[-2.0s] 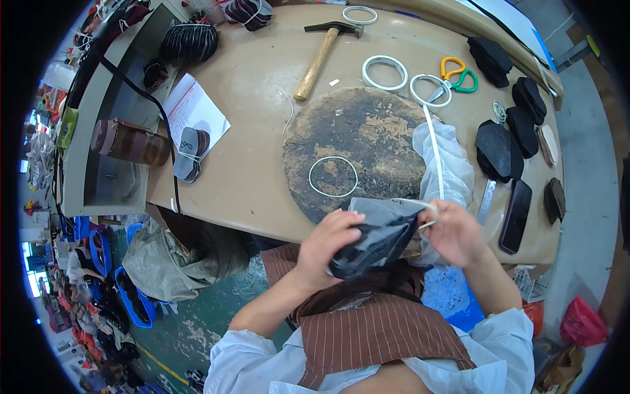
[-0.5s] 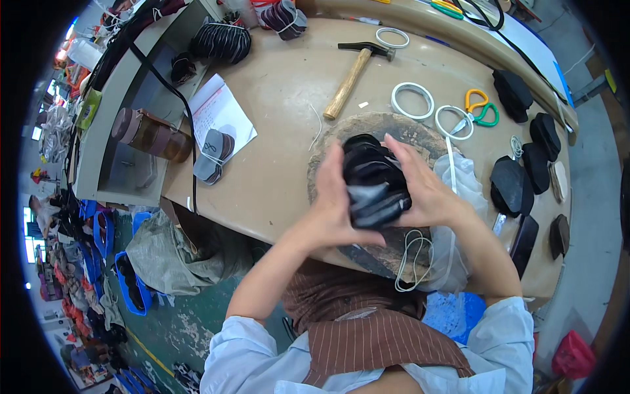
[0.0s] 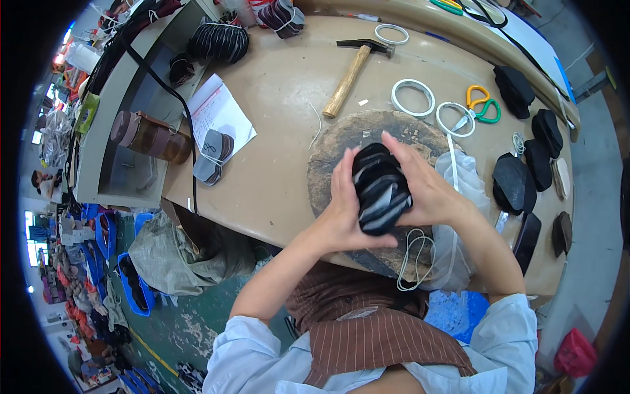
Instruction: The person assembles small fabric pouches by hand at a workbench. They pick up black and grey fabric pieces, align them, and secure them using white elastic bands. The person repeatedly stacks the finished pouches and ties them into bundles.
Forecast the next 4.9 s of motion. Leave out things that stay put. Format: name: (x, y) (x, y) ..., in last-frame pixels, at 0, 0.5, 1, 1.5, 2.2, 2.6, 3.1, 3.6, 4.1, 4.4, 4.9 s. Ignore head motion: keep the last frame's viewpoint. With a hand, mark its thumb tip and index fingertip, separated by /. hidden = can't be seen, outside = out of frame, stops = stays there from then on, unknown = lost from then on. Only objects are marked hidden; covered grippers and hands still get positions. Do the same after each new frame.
thick stack of black and grey fabric pieces: (380, 189) (378, 193) (386, 191) (350, 213) (306, 220) (402, 239) (387, 244) (365, 206) (383, 279) (368, 278) (340, 227)
white elastic band: (413, 261) (413, 261) (413, 261) (413, 260) (433, 201) (421, 217) (401, 244) (401, 198) (374, 257) (384, 245) (355, 212)
left hand: (386, 242)/(342, 147) (380, 230)/(349, 150) (380, 214)/(359, 153) (327, 184)/(335, 164) (332, 189)/(371, 173) (338, 202)/(392, 199) (392, 196)/(382, 179) (350, 181)/(347, 161) (388, 269)/(392, 215) (387, 253)/(387, 214) (355, 203)/(332, 173)
right hand: (388, 220)/(386, 134) (385, 215)/(375, 145) (395, 210)/(382, 150) (414, 227)/(420, 218) (427, 207)/(408, 155) (412, 259)/(403, 170) (397, 285)/(383, 179) (493, 224)/(456, 181) (425, 260)/(389, 182) (375, 271)/(360, 205) (392, 260)/(385, 258)

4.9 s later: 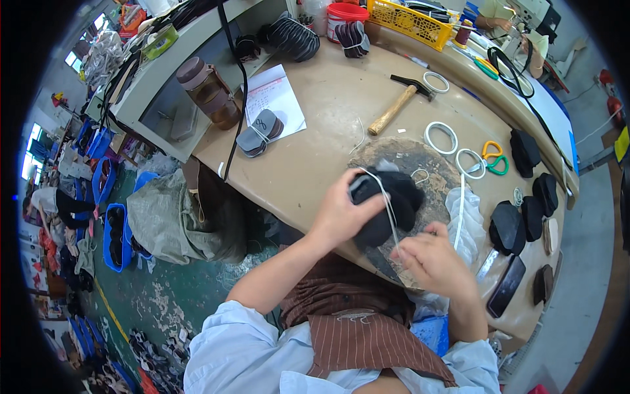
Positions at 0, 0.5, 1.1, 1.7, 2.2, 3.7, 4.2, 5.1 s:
thick stack of black and grey fabric pieces: (386, 205) (388, 227) (385, 232) (369, 244) (287, 220) (202, 147) stops
small stack of grey and brown fabric pieces: (259, 133) (259, 133) (259, 133) (259, 133) (259, 133) (378, 219) (443, 266) (445, 263)
white elastic band: (388, 207) (393, 227) (393, 229) (378, 239) (282, 225) hidden hidden hidden
white elastic band: (259, 133) (259, 133) (259, 133) (259, 133) (259, 133) (359, 222) (436, 254) (491, 261)
left hand: (384, 204)/(369, 176) (378, 255)/(394, 255) (378, 263)/(393, 257) (372, 264)/(341, 219) (261, 213)/(273, 204) (346, 215)/(346, 202) (416, 273)/(418, 258) (426, 285)/(426, 262)
right hand: (403, 258)/(397, 256) (416, 219)/(415, 198) (413, 217)/(419, 217) (387, 238)/(388, 211) (378, 246)/(381, 222) (406, 263)/(414, 245) (471, 251)/(475, 252) (423, 293)/(452, 257)

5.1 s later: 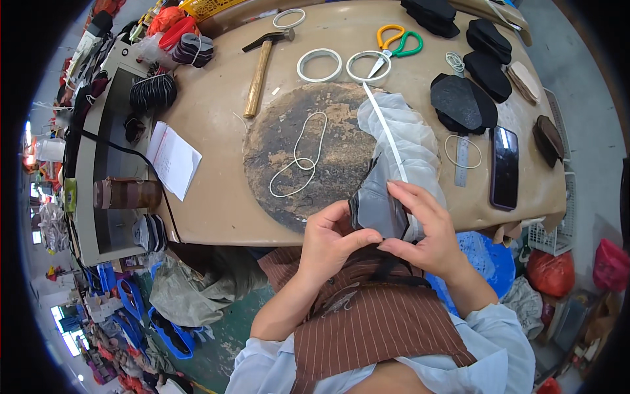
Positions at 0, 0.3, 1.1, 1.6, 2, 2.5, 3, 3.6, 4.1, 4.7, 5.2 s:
small stack of grey and brown fabric pieces: (379, 204) (386, 199) (463, 161) (391, 162) (391, 167) (362, 177) (341, 203) (338, 195) (329, 194) (316, 197) (327, 191)
bunch of grey-backed dark fabric pieces: hidden hidden (502, 168) (527, 149) (528, 150) (374, 175) (362, 184) (383, 196) (377, 227) (345, 184) (369, 187)
brown fabric piece: hidden hidden hidden hidden hidden hidden hidden hidden (329, 192) (250, 178) (250, 178)
left hand: (378, 237)/(369, 208) (391, 231)/(382, 204) (441, 158)/(441, 148) (352, 159)/(363, 152) (353, 160)/(370, 151) (342, 199)/(345, 183) (343, 215)/(334, 187) (328, 194)/(324, 180) (304, 189)/(303, 177) (292, 197)/(268, 178) (336, 206)/(312, 181)
right hand: (384, 246)/(392, 187) (393, 241)/(404, 184) (516, 178)/(508, 167) (539, 159)/(531, 155) (540, 159)/(533, 155) (371, 213)/(369, 196) (364, 210)/(356, 198) (391, 195)/(390, 180) (385, 224)/(379, 212) (359, 194)/(365, 167) (389, 194)/(387, 177)

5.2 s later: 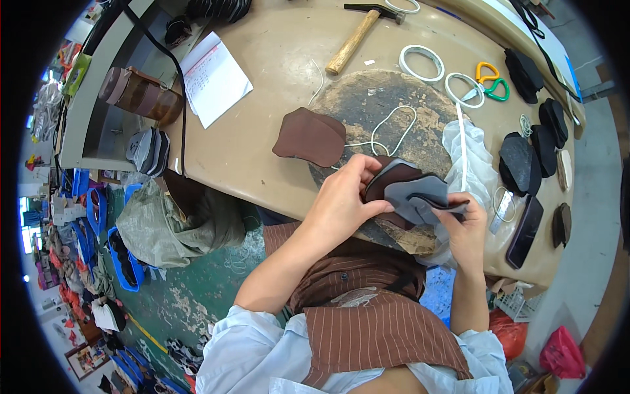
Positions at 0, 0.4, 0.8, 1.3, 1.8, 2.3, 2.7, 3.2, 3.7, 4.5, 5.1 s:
small stack of grey and brown fabric pieces: (389, 187) (398, 191) (397, 185) (389, 185) (314, 125) (321, 143) (393, 195) (399, 186) (398, 197) (384, 188) (384, 188)
thin white tape roll: (465, 91) (465, 91) (465, 91) (465, 91) (465, 91) (465, 91) (465, 91) (465, 91) (470, 91) (497, 197) (440, 208)
strip of white mesh pieces: (470, 169) (470, 169) (470, 169) (470, 169) (470, 169) (470, 169) (470, 169) (470, 169) (459, 208) (439, 274) (418, 243)
bunch of grey-backed dark fabric pieces: (421, 199) (464, 238) (441, 227) (417, 216) (443, 219) (440, 201) (518, 199) hidden hidden hidden hidden
left hand: (390, 206)/(375, 170) (375, 203)/(376, 187) (296, 130)/(307, 141) (369, 191)/(366, 160) (304, 121)/(306, 115) (317, 147)/(309, 124) (355, 183)/(377, 194) (379, 207)/(394, 178) (378, 216)/(394, 192) (423, 287)/(433, 268) (399, 241)/(396, 216)
right hand: (436, 214)/(442, 198) (460, 244)/(467, 231) (449, 226)/(449, 206) (434, 228)/(436, 219) (445, 232)/(457, 204) (448, 220)/(448, 196) (524, 220)/(521, 195) (419, 175)/(422, 167) (459, 111)/(462, 112) (450, 251)/(436, 241) (401, 200)/(398, 190)

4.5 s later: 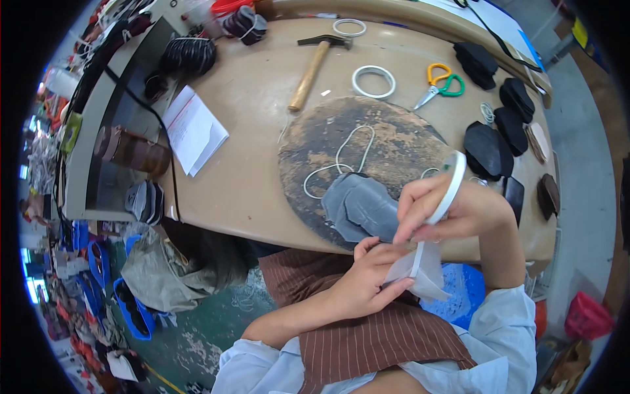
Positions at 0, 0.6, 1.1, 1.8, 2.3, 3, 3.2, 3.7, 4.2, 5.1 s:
thin white tape roll: (448, 187) (409, 211) (408, 220) (399, 221) (415, 227) (454, 231) (452, 183) (421, 226) (448, 261) (402, 223)
strip of white mesh pieces: (420, 271) (392, 247) (378, 255) (374, 251) (375, 245) (392, 264) (407, 259) (388, 246) (382, 276) (381, 250)
black fabric piece: hidden hidden hidden hidden (364, 190) (304, 156) stops
black fabric piece: hidden hidden hidden hidden hidden hidden hidden hidden (327, 160) (310, 144)
left hand: (409, 286)/(414, 267) (382, 250)/(373, 228) (363, 216)/(351, 187) (354, 216)/(353, 192) (357, 191)/(359, 181) (397, 252)/(388, 218) (409, 268)/(403, 256) (386, 234)/(377, 226) (306, 139)/(309, 137) (375, 229)/(362, 219)
right hand: (418, 246)/(401, 240) (376, 212)/(370, 203) (375, 213)/(370, 204) (365, 214)/(361, 209) (383, 217)/(387, 221) (412, 257)/(402, 249) (416, 220)/(407, 213) (393, 212)/(393, 206) (410, 273)/(412, 269) (373, 210)/(369, 201)

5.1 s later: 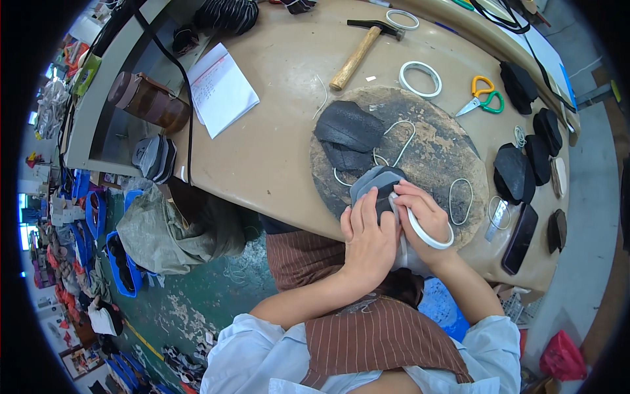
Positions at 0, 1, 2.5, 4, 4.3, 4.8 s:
thin white tape roll: (430, 228) (469, 303) (422, 232) (526, 265) (510, 255) (471, 255)
strip of white mesh pieces: (408, 251) (425, 297) (390, 251) (484, 286) (479, 276) (419, 270)
black fabric piece: hidden (379, 136) (350, 125) stops
black fabric piece: hidden hidden hidden (365, 177) (386, 204) (417, 218)
left hand: (396, 226)/(386, 214) (350, 111)/(357, 116) (377, 195)/(382, 201) (346, 153)/(353, 144) (358, 175)/(370, 163) (400, 193)/(407, 183)
right hand: (399, 208)/(398, 198) (438, 320)/(438, 313) (389, 219)/(385, 211) (501, 253)/(510, 261) (485, 240)/(497, 241) (423, 239)/(434, 231)

